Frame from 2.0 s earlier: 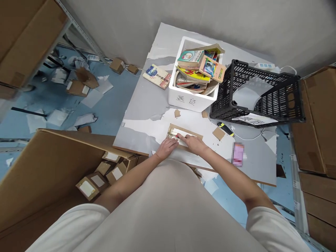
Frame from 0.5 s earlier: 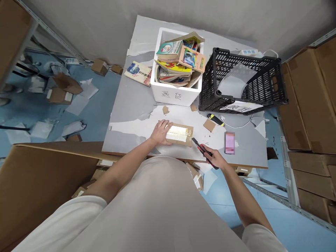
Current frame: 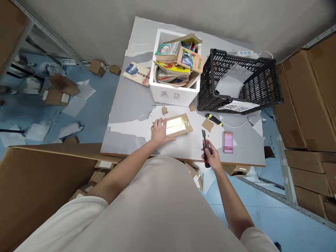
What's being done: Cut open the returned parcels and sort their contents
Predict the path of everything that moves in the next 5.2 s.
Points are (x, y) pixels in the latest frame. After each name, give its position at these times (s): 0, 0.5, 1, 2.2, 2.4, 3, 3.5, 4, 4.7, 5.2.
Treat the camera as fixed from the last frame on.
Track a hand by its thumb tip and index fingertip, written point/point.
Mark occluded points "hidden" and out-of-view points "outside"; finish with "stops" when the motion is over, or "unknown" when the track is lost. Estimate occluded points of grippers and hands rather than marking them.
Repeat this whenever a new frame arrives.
red and black utility knife: (206, 149) (187, 139) (192, 144) (195, 155) (194, 161) (192, 142) (192, 150) stops
small cardboard parcel with white label: (176, 126) (173, 131) (171, 131) (173, 134) (173, 134) (169, 134) (166, 133) (167, 130) (169, 137) (169, 133)
left hand: (175, 138)/(167, 119) (164, 142)/(162, 131) (163, 124)/(157, 120) (168, 144)/(168, 123) (168, 143)/(168, 123) (165, 146)/(168, 139) (163, 145)/(168, 142) (163, 146)/(167, 138) (152, 144)/(156, 127) (161, 140)/(161, 138)
right hand: (204, 148)/(206, 141) (187, 138)/(188, 136) (191, 141)/(191, 141) (193, 153)/(192, 145) (192, 158)/(190, 151) (191, 149)/(193, 140) (176, 135)/(174, 124) (180, 115)/(180, 113) (177, 153)/(176, 151) (181, 138)/(181, 138)

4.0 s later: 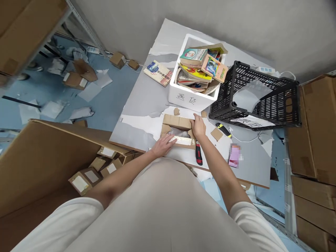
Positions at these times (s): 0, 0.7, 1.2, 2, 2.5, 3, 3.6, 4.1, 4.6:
small cardboard parcel with white label: (178, 132) (179, 139) (181, 135) (178, 139) (177, 140) (169, 126) stops
pink picture book: hidden hidden hidden hidden hidden (188, 127) (176, 132) (171, 125) (205, 117)
white wrapping sheet: (180, 133) (180, 133) (180, 133) (173, 136) (172, 136) (194, 138) (191, 138) (175, 144) (132, 115)
left hand: (171, 147)/(176, 140) (161, 142)/(167, 127) (171, 141)/(170, 138) (169, 147)/(166, 129) (169, 146)/(165, 129) (181, 142)/(173, 117) (177, 141)/(176, 132) (162, 135)/(162, 125) (127, 125)/(123, 121)
right hand: (193, 120)/(193, 117) (183, 157)/(182, 154) (191, 142)/(190, 142) (177, 136)/(171, 135) (174, 138)/(171, 138) (197, 127)/(194, 118) (194, 135)/(192, 130) (188, 136)/(181, 132) (219, 120)/(217, 114)

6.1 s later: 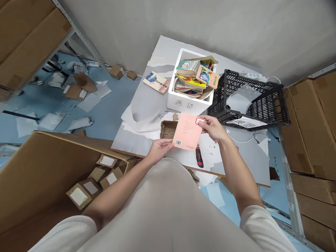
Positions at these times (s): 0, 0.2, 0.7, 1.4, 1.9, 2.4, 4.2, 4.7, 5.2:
small cardboard parcel with white label: (169, 130) (169, 130) (169, 130) (169, 130) (169, 130) (169, 130) hidden (220, 239) hidden
pink picture book: (188, 132) (188, 132) (187, 132) (189, 131) (210, 70) (207, 75) stops
white wrapping sheet: (141, 119) (141, 119) (141, 119) (141, 119) (141, 119) (141, 119) hidden (233, 195) (210, 185)
left hand: (175, 145)/(176, 139) (174, 145)/(176, 140) (173, 138)/(182, 140) (177, 140)/(179, 138) (154, 134)/(153, 135) (151, 133)/(149, 132) unknown
right hand: (197, 122)/(195, 120) (201, 123)/(196, 120) (197, 125)/(192, 121) (203, 122)/(198, 116) (215, 78)/(217, 77) (214, 86)/(217, 82) unknown

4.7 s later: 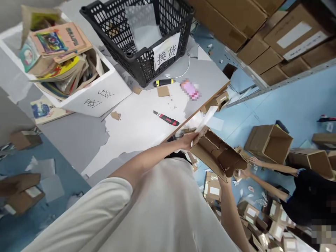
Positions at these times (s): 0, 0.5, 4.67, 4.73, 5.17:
white wrapping sheet: (206, 119) (185, 134) hidden hidden hidden
taped cardboard parcel with white label: hidden hidden (137, 229) (140, 222) (151, 202)
left hand: (196, 152)/(199, 133) (180, 136)/(186, 122) (147, 227)/(150, 224) (150, 222)/(153, 219) (159, 205)/(161, 203)

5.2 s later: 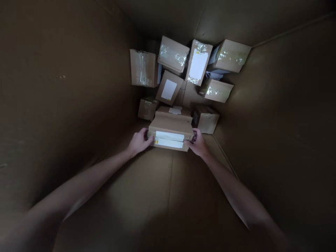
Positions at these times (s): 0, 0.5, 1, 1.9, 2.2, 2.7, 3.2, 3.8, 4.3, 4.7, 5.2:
taped cardboard parcel with white label: (171, 134) (172, 131) (173, 133) hidden hidden (172, 125) stops
taped cardboard parcel with label and white strip: (206, 120) (204, 121) (205, 117) (183, 124) (163, 141) (165, 157) (167, 154) (162, 152) stops
taped cardboard parcel with white strip: (217, 90) (217, 90) (217, 90) (217, 90) (217, 90) (217, 90) (217, 90) (217, 90) (218, 92) (211, 95) (189, 86)
left hand: (154, 137)/(151, 134) (159, 134)/(152, 118) (165, 137)/(154, 117) (107, 93)/(141, 102) (129, 137)/(138, 118) (145, 167)/(145, 137) (131, 153)/(142, 134) (138, 148)/(135, 129) (149, 129)/(144, 121) (155, 118)/(150, 111) (175, 83)/(169, 79)
right hand: (184, 142)/(190, 130) (207, 118)/(216, 115) (200, 118)/(214, 112) (205, 167)/(217, 122) (192, 157)/(204, 123) (192, 164)/(195, 159) (204, 169)/(199, 143) (212, 102)/(219, 92) (201, 98)/(208, 88) (209, 110)/(217, 93) (196, 105)/(209, 81)

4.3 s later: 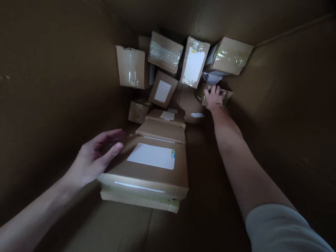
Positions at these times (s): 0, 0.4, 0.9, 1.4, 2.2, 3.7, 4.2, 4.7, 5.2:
taped cardboard parcel with label and white strip: (146, 167) (146, 167) (146, 167) (146, 167) (146, 167) (148, 168) (154, 161) outside outside
taped cardboard parcel with white strip: (215, 97) (205, 101) (179, 90) (186, 105) hidden outside stops
left hand: (124, 143)/(122, 131) (134, 129)/(133, 118) (164, 85)/(159, 80) (165, 109)/(154, 87) unknown
right hand: (197, 101)/(205, 91) (204, 117)/(214, 97) (189, 111)/(203, 84) (210, 111)/(220, 91) unknown

